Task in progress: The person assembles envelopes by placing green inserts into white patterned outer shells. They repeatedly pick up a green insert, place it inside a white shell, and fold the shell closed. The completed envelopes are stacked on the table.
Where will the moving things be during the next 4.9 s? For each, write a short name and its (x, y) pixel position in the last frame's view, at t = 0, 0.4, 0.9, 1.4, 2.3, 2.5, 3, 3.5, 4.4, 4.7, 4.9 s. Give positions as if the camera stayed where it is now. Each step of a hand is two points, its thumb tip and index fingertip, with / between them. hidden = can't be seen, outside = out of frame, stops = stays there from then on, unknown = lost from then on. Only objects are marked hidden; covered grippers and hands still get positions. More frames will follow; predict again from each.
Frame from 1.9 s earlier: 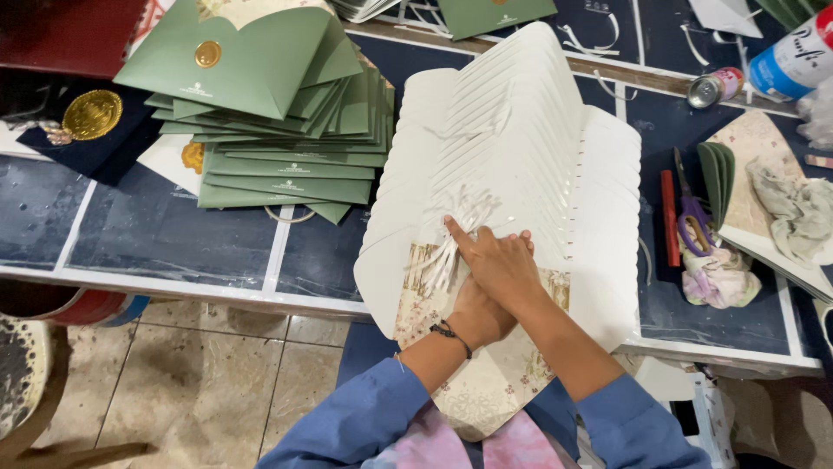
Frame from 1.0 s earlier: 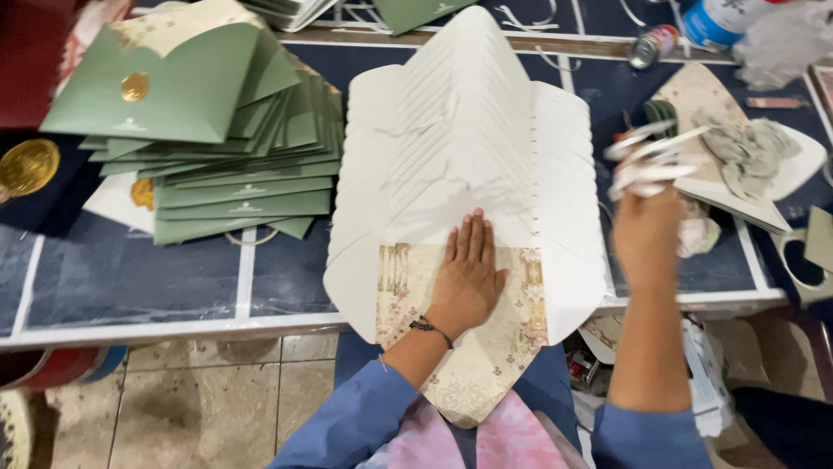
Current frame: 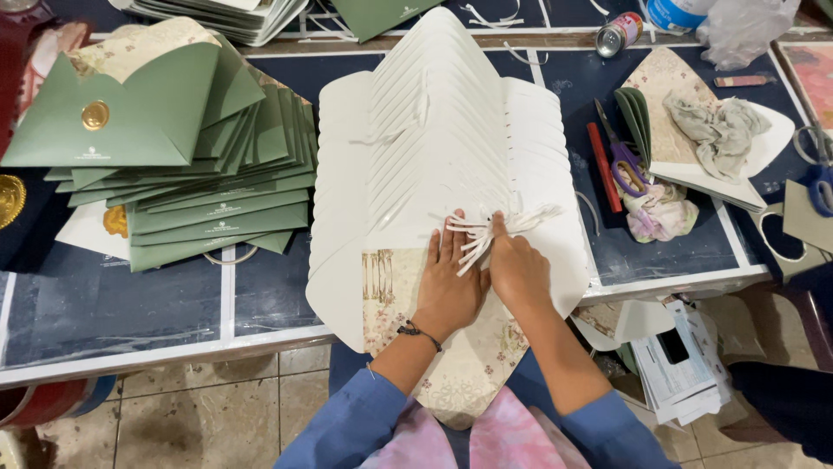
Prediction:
bunch of white tape backing strips: (495, 231) (489, 206) (568, 125) (493, 229) (491, 227) (490, 228) (489, 227) (492, 223) (491, 225) (515, 213) (555, 219)
loose white backing strips: (394, 129) (394, 129) (394, 129) (394, 129) (393, 122) (394, 123) (405, 88) (441, 91) (448, 154) (451, 220) (450, 217)
white craft knife: hidden hidden hidden hidden hidden hidden hidden hidden hidden (503, 240) (538, 261)
left hand: (496, 273)/(473, 230) (490, 271)/(470, 228) (490, 270)/(468, 226) (433, 233)/(425, 208) (377, 133)/(375, 133) (377, 138)/(383, 143) (388, 93)/(389, 87) (426, 101)/(423, 103) (437, 164)/(440, 168) (440, 229)/(443, 231) (431, 220)/(434, 224)
right hand: (504, 251)/(501, 216) (500, 222)/(498, 194) (558, 153)/(538, 130) (476, 217)/(471, 251) (505, 231)/(491, 223) (499, 234)/(485, 220) (492, 237)/(486, 215) (501, 226)/(488, 217) (463, 234)/(468, 243) (507, 217)/(494, 253) (541, 224)/(513, 248)

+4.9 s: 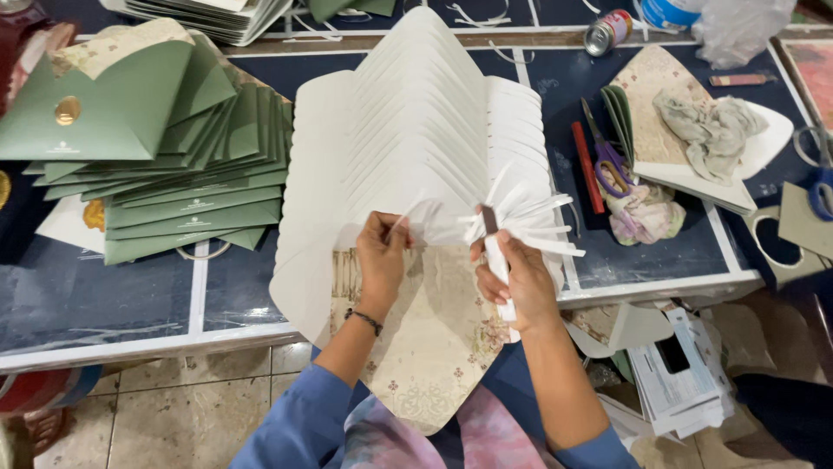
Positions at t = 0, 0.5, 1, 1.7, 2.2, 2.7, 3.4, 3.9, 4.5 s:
bunch of white tape backing strips: (518, 221) (559, 285) (707, 364) hidden hidden hidden hidden hidden hidden
white craft knife: (497, 264) (520, 325) (670, 374) (691, 308) (708, 256) (677, 236) stops
left hand: (403, 222)/(405, 226) (513, 318)/(518, 310) (430, 265)/(435, 246) (430, 271)/(430, 254) (424, 265)/(431, 250) (408, 266)/(427, 255) (353, 262)/(338, 238) (354, 270)/(337, 242) (345, 269)/(340, 249)
right hand: (504, 227)/(477, 251) (517, 283)/(511, 307) (677, 352)/(676, 361) (668, 317)/(664, 317) (706, 243)/(723, 229) (481, 258)/(494, 235) (488, 261)/(495, 237) stops

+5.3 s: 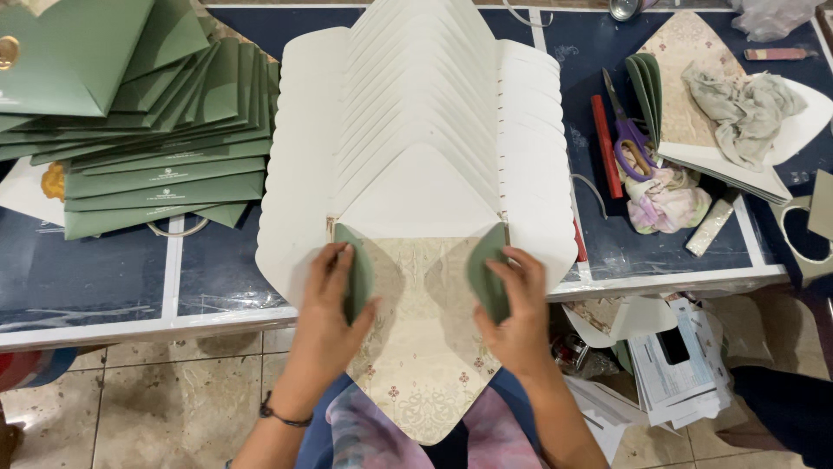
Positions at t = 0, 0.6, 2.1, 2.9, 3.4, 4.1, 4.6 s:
green envelope with floral lining: (423, 294) (423, 296) (419, 281) (423, 277) (76, 57) (55, 64) (25, 54)
green envelope with floral lining: hidden hidden (419, 217) (419, 217) (419, 217) (419, 217) (419, 297)
left hand: (376, 305)/(350, 248) (394, 302)/(368, 255) (433, 290)/(453, 255) (413, 273)/(413, 221) (3, 40)/outside (81, 89)/(61, 89) (333, 212)/(330, 185)
right hand: (478, 301)/(488, 265) (451, 302)/(465, 265) (440, 340)/(422, 314) (451, 270)/(475, 221) (530, 248)/(524, 208) (541, 256)/(568, 234) (556, 305)/(571, 330)

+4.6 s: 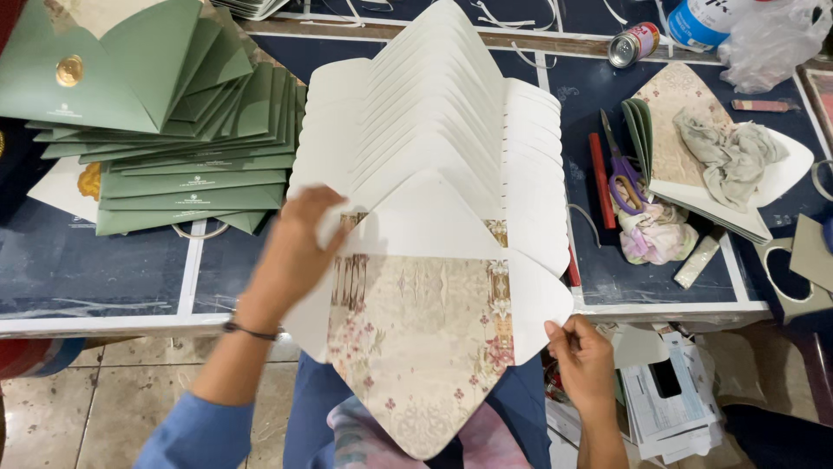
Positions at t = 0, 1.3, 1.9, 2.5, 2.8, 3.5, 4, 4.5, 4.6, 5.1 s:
green envelope with floral lining: (420, 310) (427, 311) (425, 315) (427, 316) (428, 316) (428, 317) (426, 302) (429, 302) (428, 302) (193, 48)
left hand: (347, 225)/(345, 200) (341, 272)/(346, 254) (395, 321)/(366, 271) (391, 320)/(387, 277) (388, 320)/(388, 277) (421, 242)/(410, 223) (432, 317)/(453, 279) (407, 303)/(383, 248) (405, 304)/(401, 243) (162, 102)/(120, 110)
right hand: (550, 326)/(564, 351) (494, 269)/(503, 257) (468, 321)/(484, 282) (452, 327)/(462, 291) (463, 321)/(464, 292) (416, 350)/(401, 308) (459, 310)/(448, 290) (455, 298)/(479, 250) (466, 292)/(479, 247) (584, 275)/(594, 266)

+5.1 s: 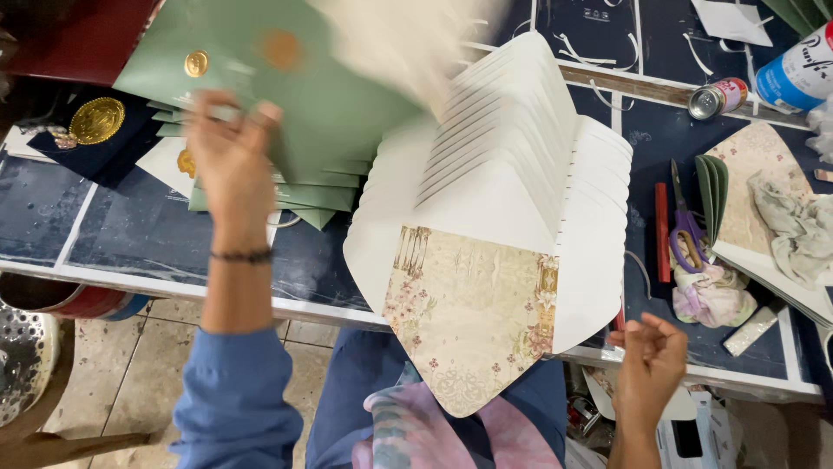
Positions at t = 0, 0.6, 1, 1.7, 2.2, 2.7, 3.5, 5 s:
green envelope with floral lining: (306, 59) (204, 49) stops
green envelope with floral lining: (474, 289) (484, 299) (487, 297) (481, 299) (480, 300) (481, 301) (492, 307) (477, 308)
left hand: (274, 105)/(239, 108) (307, 149)/(282, 137) (435, 262)/(414, 224) (417, 260)/(406, 224) (411, 249)/(405, 229) (404, 253)/(407, 239) (447, 318)/(433, 258) (440, 308)/(428, 263)
right hand: (631, 324)/(643, 317) (595, 341)/(593, 371) (559, 279)/(569, 260) (551, 278)/(558, 264) (552, 276)/(558, 265) (550, 277)/(551, 271) (508, 331)/(530, 288) (443, 349)/(450, 289)

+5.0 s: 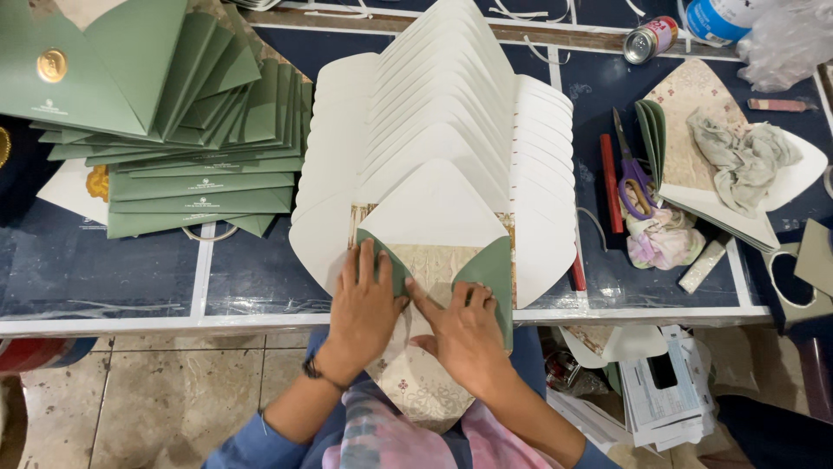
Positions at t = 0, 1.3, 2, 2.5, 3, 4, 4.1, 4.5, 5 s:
green envelope with floral lining: (432, 297) (435, 285) (435, 287) (89, 44) (76, 59) stops
green envelope with floral lining: hidden (436, 220) (436, 220) (436, 220) (430, 290) (431, 291) (430, 291) (430, 293) (430, 300)
left hand: (404, 299)/(384, 255) (404, 270)/(379, 221) (438, 294)/(433, 232) (61, 65)/outside (316, 198)/(309, 161) (366, 249)/(353, 225) (365, 248)/(358, 230) (332, 268)/(326, 222) (418, 312)/(392, 257)
right hand: (412, 339)/(409, 279) (444, 284)/(470, 236) (476, 279)/(491, 243) (567, 275)/(571, 276) (549, 309)/(551, 335) (501, 252)/(511, 236) (501, 251)/(508, 239) (530, 279)/(555, 248) (452, 311)/(476, 275)

